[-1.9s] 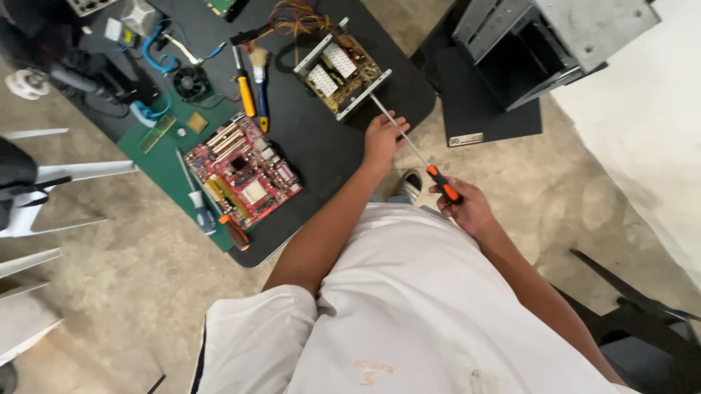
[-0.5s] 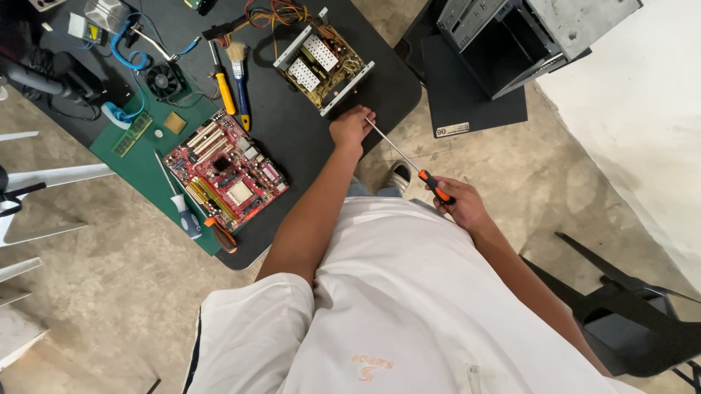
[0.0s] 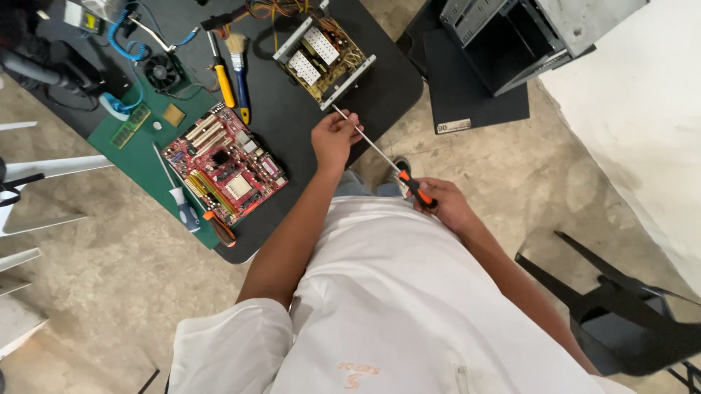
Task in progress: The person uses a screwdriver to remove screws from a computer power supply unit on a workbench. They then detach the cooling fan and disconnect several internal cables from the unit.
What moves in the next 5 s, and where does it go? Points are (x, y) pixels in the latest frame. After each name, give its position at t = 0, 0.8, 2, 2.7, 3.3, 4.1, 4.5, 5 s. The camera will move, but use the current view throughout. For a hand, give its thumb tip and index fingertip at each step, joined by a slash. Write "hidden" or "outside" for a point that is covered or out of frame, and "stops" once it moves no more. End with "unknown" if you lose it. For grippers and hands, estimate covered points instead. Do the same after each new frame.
long screwdriver with orange and black handle: (392, 165) (387, 169) (386, 162) (384, 156) (381, 160) (373, 160) (378, 162) (371, 159)
left hand: (354, 116)/(347, 113) (349, 119)/(342, 115) (351, 110)/(319, 90) (357, 115)/(350, 118) (359, 120)/(348, 120) (340, 117)/(339, 110) (330, 102)/(326, 102) (327, 98)/(319, 98)
right hand: (421, 183)/(411, 180) (413, 186)/(404, 182) (415, 179)/(397, 184) (409, 178)/(400, 170) (406, 175)/(393, 173) (397, 177)/(387, 171) (397, 183)/(391, 173) (390, 180)/(384, 167)

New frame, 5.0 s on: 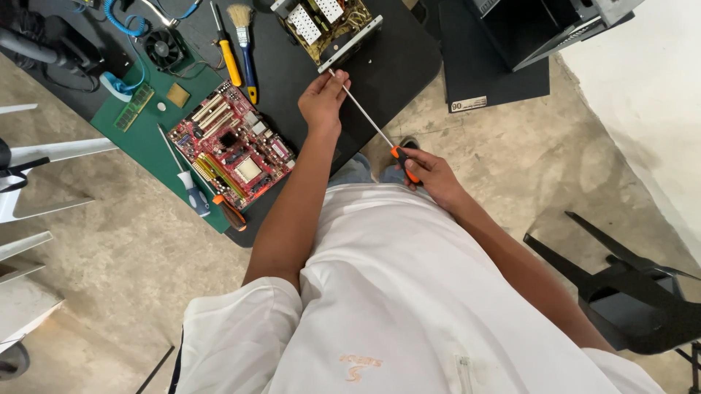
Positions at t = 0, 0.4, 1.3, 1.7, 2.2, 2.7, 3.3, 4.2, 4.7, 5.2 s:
long screwdriver with orange and black handle: (387, 140) (387, 139) (385, 140) (385, 139) (383, 141) (387, 139) (395, 147) (418, 150) (440, 156) (435, 134)
left hand: (340, 74)/(331, 74) (341, 76)/(335, 74) (339, 76)/(332, 74) (341, 74)/(336, 71) (344, 79)/(337, 80) (345, 79)/(341, 73) (332, 81)/(338, 86) (366, 86)/(361, 86) (371, 67)/(372, 70) (239, 32)/(244, 30)
right hand: (407, 163)/(400, 149) (409, 161)/(400, 151) (407, 161)/(396, 150) (406, 161)/(397, 151) (404, 164)/(398, 151) (404, 169)/(400, 155) (414, 174)/(412, 159) (438, 181)/(437, 166) (453, 182)/(448, 169) (444, 163)/(444, 151)

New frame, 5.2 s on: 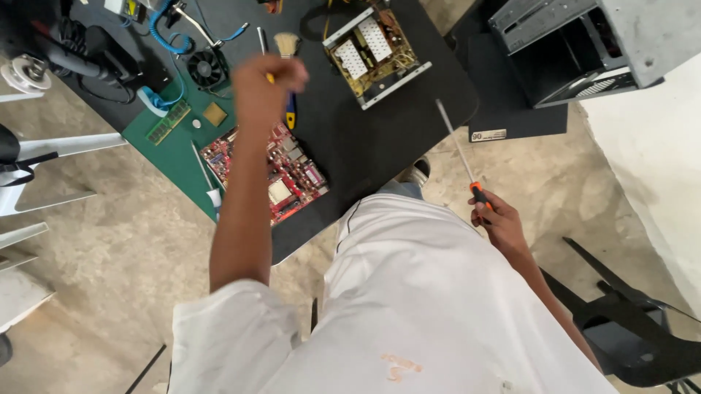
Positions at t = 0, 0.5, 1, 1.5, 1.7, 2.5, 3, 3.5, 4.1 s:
long screwdriver with orange and black handle: (470, 175) (465, 172) (461, 178) (454, 167) (449, 171) (445, 165) (444, 159) (435, 158) (430, 153)
left hand: (296, 72)/(303, 72) outside outside (367, 129)/(366, 125) (419, 147)/(414, 140) (423, 110)/(421, 117) (417, 107)/(417, 114) (414, 107)/(413, 110) (416, 114)/(414, 113)
right hand: (478, 205)/(476, 192) (469, 205)/(472, 190) (463, 210)/(468, 194) (466, 200)/(462, 188) (465, 200)/(459, 185) (457, 191)/(448, 180) (459, 185)/(453, 171) (446, 188)/(445, 177) (446, 181)/(440, 174)

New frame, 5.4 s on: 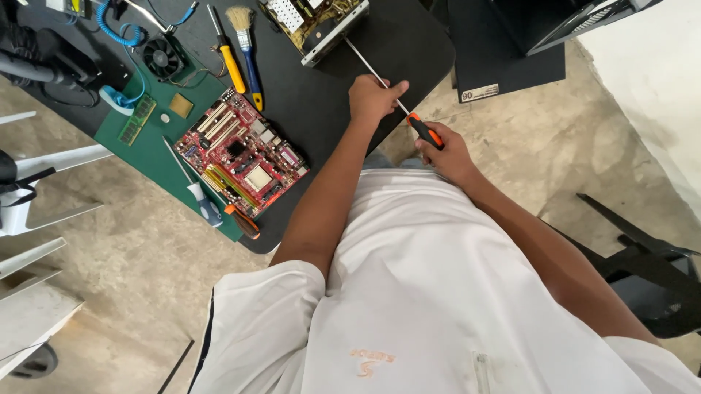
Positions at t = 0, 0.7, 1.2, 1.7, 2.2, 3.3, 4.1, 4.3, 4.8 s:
long screwdriver with orange and black handle: (403, 107) (395, 108) (395, 107) (393, 107) (393, 105) (408, 105) (506, 140) (489, 142) (472, 138)
open computer power supply unit: (313, 23) (313, 23) (313, 23) (313, 23) (313, 23) outside (354, 47) (353, 48) (350, 54)
left hand: (402, 86)/(389, 87) (385, 89)/(389, 80) (370, 56)/(371, 61) (369, 56)/(368, 61) (375, 61)/(365, 69) (322, 21)/outside (367, 54)/(360, 25) (383, 58)/(355, 27) (380, 64)/(351, 33)
right hand: (417, 142)/(418, 125) (401, 150)/(418, 139) (402, 146)/(415, 135) (401, 147)/(413, 134) (399, 148)/(414, 130) (422, 134)/(431, 130) (537, 161)/(540, 150) (518, 162)/(518, 153) (499, 158)/(500, 147)

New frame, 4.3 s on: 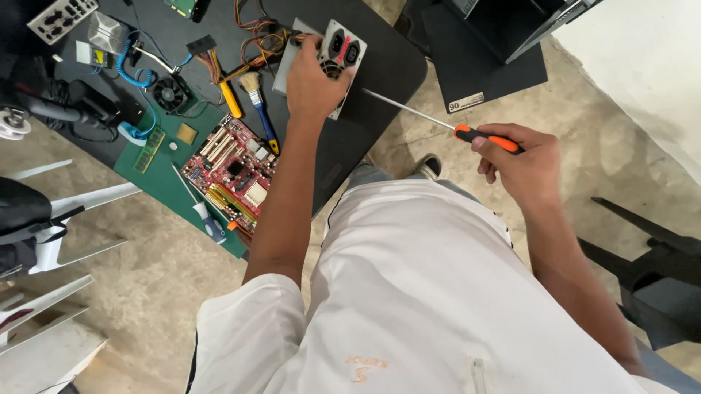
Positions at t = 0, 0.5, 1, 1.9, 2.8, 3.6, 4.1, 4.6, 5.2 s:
long screwdriver with orange and black handle: (449, 126) (434, 124) (432, 120) (432, 95) (194, 244) (211, 219) (195, 210) (203, 220) (203, 220)
open computer power supply unit: (326, 62) (327, 70) (323, 69) (320, 80) (320, 81) (320, 81) (320, 81) (320, 81) (327, 68)
yellow-handled screwdriver: (228, 92) (228, 92) (228, 92) (228, 92) (228, 92) (240, 104) (268, 118) (313, 141) (405, 125)
left hand: (352, 67)/(325, 43) (352, 74)/(325, 51) (348, 73)/(327, 52) (348, 91)/(337, 72) (199, 262)/(205, 254) (207, 226)/(206, 222) (186, 222)/(180, 225) (251, 151)/(233, 130) (342, 95)/(334, 84)
right hand: (478, 141)/(477, 133) (460, 140)/(460, 130) (458, 138)/(458, 128) (381, 126)/(386, 117) (203, 249)/(217, 251) (226, 98)/(243, 102) (211, 103)/(220, 105) (329, 157)/(324, 163) (416, 131)/(407, 131)

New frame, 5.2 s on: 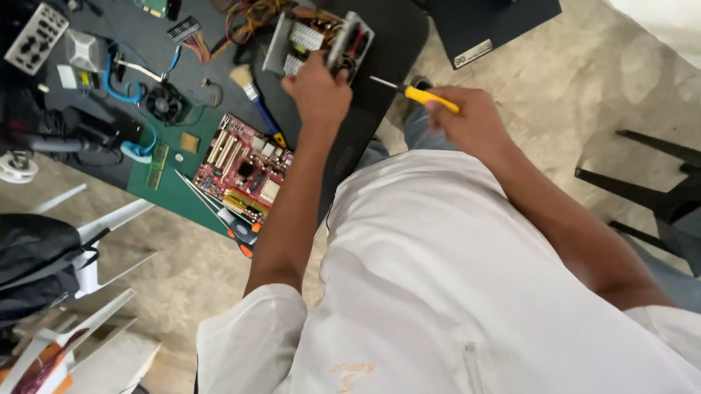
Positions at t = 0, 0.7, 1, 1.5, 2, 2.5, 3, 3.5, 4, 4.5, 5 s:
yellow-handled screwdriver: (417, 95) (414, 67) (414, 60) (405, 60) (398, 53) (397, 48) (396, 44) (405, 45) (389, 75) (387, 74) (381, 81)
left hand: (341, 73)/(331, 62) (368, 51)/(328, 49) (366, 52)/(323, 48) (360, 43)/(331, 60) (349, 36)/(317, 58) (350, 40)/(320, 60) (348, 40)/(317, 60) (346, 36)/(317, 41) (339, 32)/(312, 60) (339, 32)/(309, 62) (331, 29)/(304, 61)
right hand: (431, 100)/(420, 101) (428, 69)/(425, 62) (429, 63)/(425, 56) (417, 66)/(427, 66) (408, 44)/(416, 79) (404, 21)/(411, 65) (408, 23)/(401, 48) (405, 35)/(400, 40) (391, 66)/(386, 72) (389, 59)/(386, 72) (400, 81)/(381, 76)

